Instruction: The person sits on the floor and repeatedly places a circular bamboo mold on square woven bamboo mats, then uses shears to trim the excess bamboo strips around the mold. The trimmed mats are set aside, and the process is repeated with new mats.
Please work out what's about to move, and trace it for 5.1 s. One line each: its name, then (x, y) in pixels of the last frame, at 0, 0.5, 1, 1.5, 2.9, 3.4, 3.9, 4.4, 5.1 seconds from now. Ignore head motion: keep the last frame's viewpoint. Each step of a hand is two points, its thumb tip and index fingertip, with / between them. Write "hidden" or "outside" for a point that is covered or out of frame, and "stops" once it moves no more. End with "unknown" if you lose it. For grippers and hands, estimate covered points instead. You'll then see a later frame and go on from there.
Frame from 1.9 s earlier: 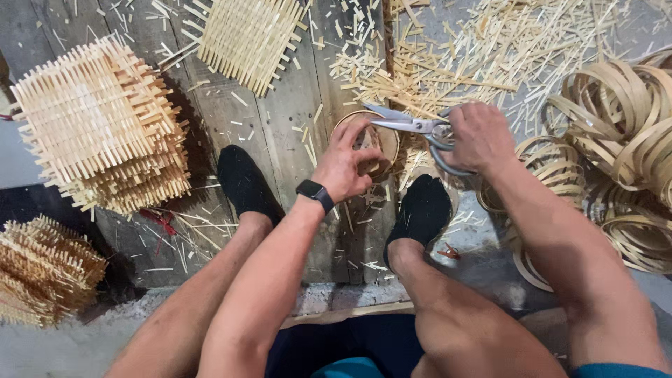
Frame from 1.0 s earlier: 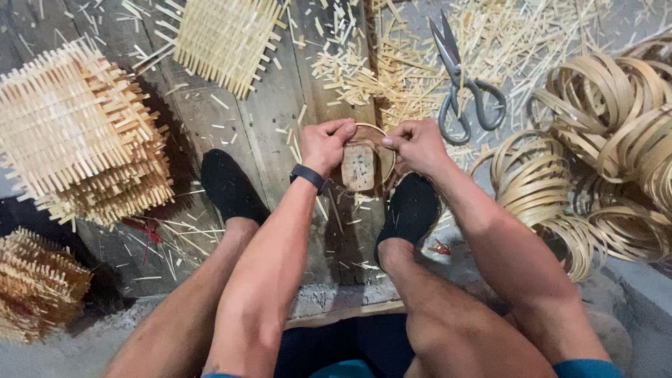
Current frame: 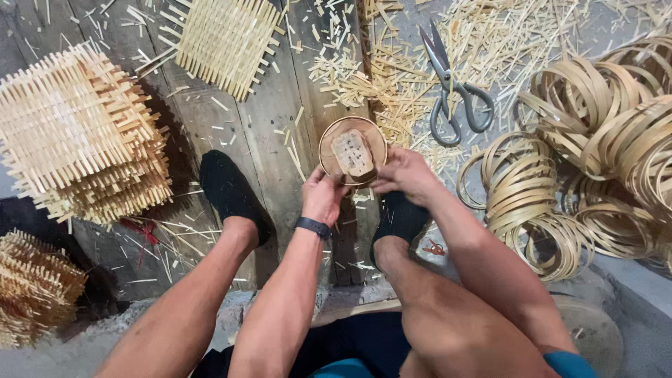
round wooden mold with handle: (353, 151) (346, 148) (367, 158) (413, 145) hidden hidden hidden hidden hidden
round woven bamboo tray: (353, 151) (345, 148) (360, 144) (328, 95) hidden hidden hidden hidden hidden
woven bamboo mat: (226, 40) (226, 40) (226, 40) (226, 40) (317, 145) (325, 140) (330, 147) stops
thin bamboo ring: hidden hidden hidden hidden hidden hidden hidden (490, 132) (544, 162)
left hand: (339, 168)/(338, 160) (330, 168)/(323, 147) (353, 140)/(355, 126) (300, 90)/(294, 96) (298, 147)/(291, 139) (300, 148)/(296, 143) (266, 142)/(239, 131) (257, 144)/(238, 132) (243, 139)/(223, 129)
right hand: (374, 169)/(371, 162) (402, 155)/(404, 139) (361, 165)/(372, 151) (433, 148)/(417, 136) (372, 126)/(362, 130) (363, 144)/(368, 132) (519, 161)/(524, 159) (491, 178)/(491, 179) (544, 201)/(550, 192)

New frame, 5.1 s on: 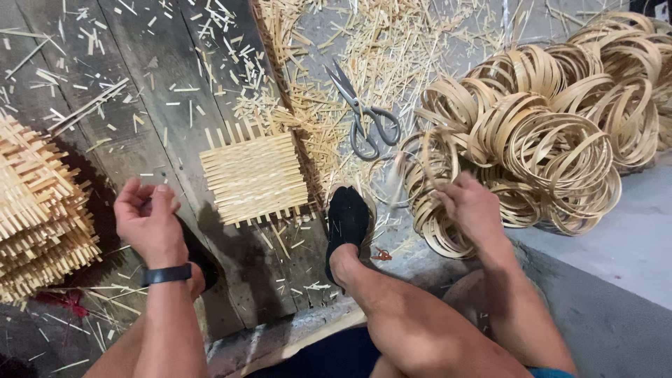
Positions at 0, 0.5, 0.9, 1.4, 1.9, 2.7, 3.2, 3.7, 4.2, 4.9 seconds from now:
thin bamboo ring: (425, 168) (352, 188) (305, 187) (308, 252) (264, 191) (249, 171) (263, 175) stops
left hand: (162, 187)/(138, 180) (294, 159)/(322, 157) (274, 164)/(279, 180) (215, 145)/(261, 205) (183, 148)/(209, 165) (201, 157)/(201, 159) (231, 179)/(225, 174) (231, 179)/(226, 173) (228, 177)/(224, 173) (231, 147)/(230, 141)
right hand: (432, 197)/(436, 190) (394, 179)/(387, 171) (308, 207)/(308, 187) (266, 207)/(271, 207) (306, 128)/(286, 149) (285, 160)/(287, 158) (294, 164)/(298, 156) (294, 165)/(298, 158) (295, 165)/(298, 160) (288, 173)/(290, 181)

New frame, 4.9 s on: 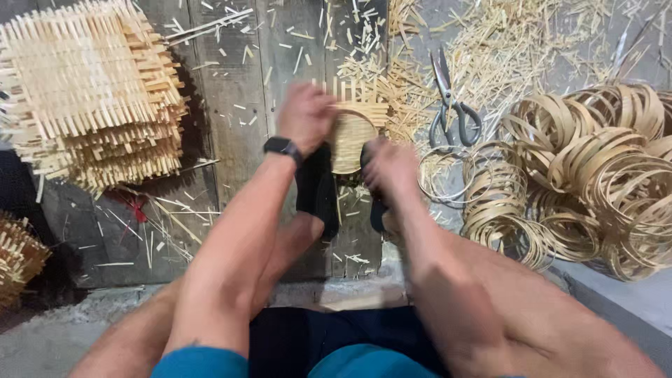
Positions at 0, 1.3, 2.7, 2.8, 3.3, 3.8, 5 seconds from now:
metal shears: (448, 100) (448, 100) (448, 100) (448, 100) (449, 123) (411, 141) (406, 131)
round wooden mold with handle: hidden hidden (356, 124) (357, 124) (352, 104) (363, 117) (359, 120)
woven bamboo mat: (351, 136) (343, 128) (392, 115) (392, 107) (378, 76) (380, 94) (378, 94)
left hand: (332, 108)/(332, 103) (304, 109)/(304, 127) (369, 141)/(347, 97) (364, 131)/(351, 94) (353, 126)/(355, 87) (356, 138)/(361, 98) (377, 140)/(356, 108)
right hand: (369, 149)/(368, 158) (325, 104)/(339, 109) (467, 175)/(480, 158) (443, 155)/(459, 135) (435, 153)/(441, 150) (396, 164)/(405, 177) (412, 154)/(434, 144)

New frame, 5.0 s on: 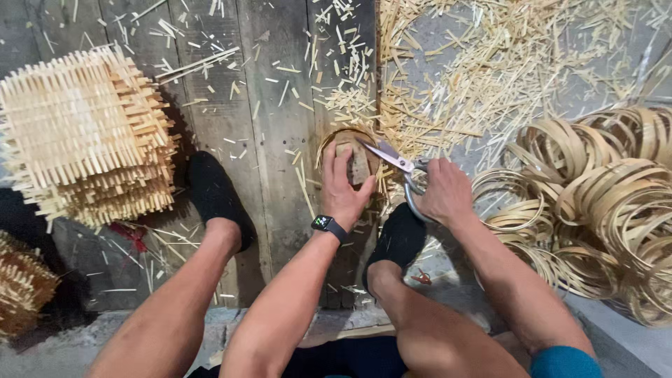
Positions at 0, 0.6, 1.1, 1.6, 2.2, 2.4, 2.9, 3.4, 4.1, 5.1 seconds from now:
metal shears: (406, 166) (422, 160) (422, 155) (402, 152) (407, 150) (409, 149) (400, 152) (402, 151) (459, 134) (459, 134)
round wooden mold with handle: (353, 159) (362, 163) (360, 162) (359, 163) (355, 161) (353, 160) (356, 167) (355, 163) (359, 183) (351, 186)
woven bamboo mat: (352, 159) (359, 162) (358, 161) (358, 161) (353, 159) (351, 159) (354, 166) (354, 163) (359, 175) (351, 186)
left hand: (373, 178)/(348, 147) (364, 186)/(357, 144) (345, 188)/(372, 152) (369, 185)/(376, 165) (357, 182)/(354, 148) (353, 179)/(340, 142) (341, 185)/(363, 154) (364, 188)/(371, 165) (352, 156)/(352, 149) (333, 198)/(333, 188)
right hand: (416, 187)/(441, 176) (429, 166)/(439, 157) (426, 167)/(442, 154) (420, 168)/(439, 153) (421, 165)/(436, 154) (426, 164)/(440, 150) (421, 169)/(436, 153) (417, 164)/(437, 156) (381, 171)/(381, 170) (376, 194)/(377, 193)

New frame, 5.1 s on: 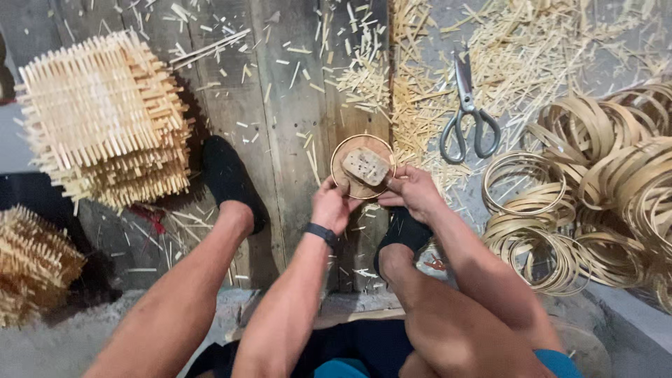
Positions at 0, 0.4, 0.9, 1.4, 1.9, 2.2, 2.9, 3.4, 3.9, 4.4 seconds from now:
round wooden mold with handle: (363, 167) (363, 162) (380, 167) (408, 170) (377, 159) (374, 163) hidden hidden hidden hidden
woven bamboo mat: (363, 167) (363, 162) (373, 160) (263, 29) hidden hidden hidden hidden hidden hidden
woven bamboo mat: hidden hidden hidden hidden (111, 116) (82, 94) (356, 155) (357, 149) (360, 157) (353, 153)
woven bamboo mat: hidden hidden (89, 114) (89, 114) (89, 114) (74, 87) (355, 149) (218, 53) stops
left hand: (344, 179)/(345, 169) (340, 170)/(334, 157) (360, 149)/(364, 142) (252, 84)/(259, 83) (89, 157)/(68, 158) (26, 114)/(33, 124) (323, 166)/(311, 155) (193, 93)/(145, 98) (326, 165)/(319, 160) (317, 166)/(313, 156)
right hand: (388, 175)/(389, 174) (388, 175)/(387, 172) (373, 177)/(381, 170) (420, 176)/(415, 173) (385, 185)/(385, 148) (393, 167)/(397, 165) (392, 177)/(392, 174) (386, 176)/(393, 187) (389, 165)/(398, 163) (385, 160)/(397, 151)

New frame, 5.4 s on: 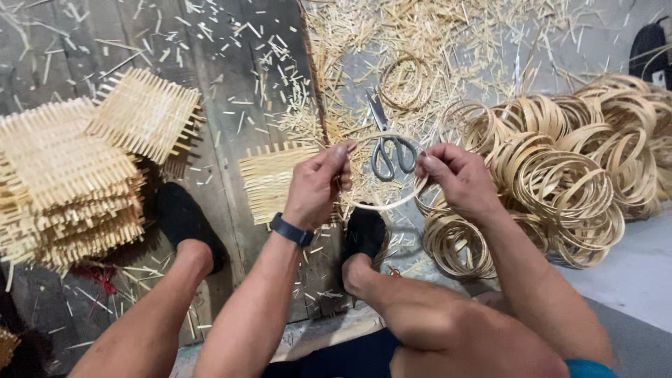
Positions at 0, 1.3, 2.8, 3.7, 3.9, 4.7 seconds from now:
woven bamboo mat: (281, 183) (281, 183) (281, 183) (281, 183) (281, 183) (295, 178)
thin bamboo ring: (383, 171) (289, 196) (283, 187) (284, 186) (283, 191) (292, 185)
left hand: (339, 149)/(354, 145) (235, 161)/(248, 177) (254, 188)/(252, 187) (259, 190)/(252, 189) (261, 186)/(254, 182) (275, 159)/(277, 155)
right hand: (424, 160)/(420, 152) (331, 151)/(313, 166) (309, 176)/(315, 175) (310, 171)/(313, 168) (306, 176)/(309, 175) (296, 214)/(295, 218)

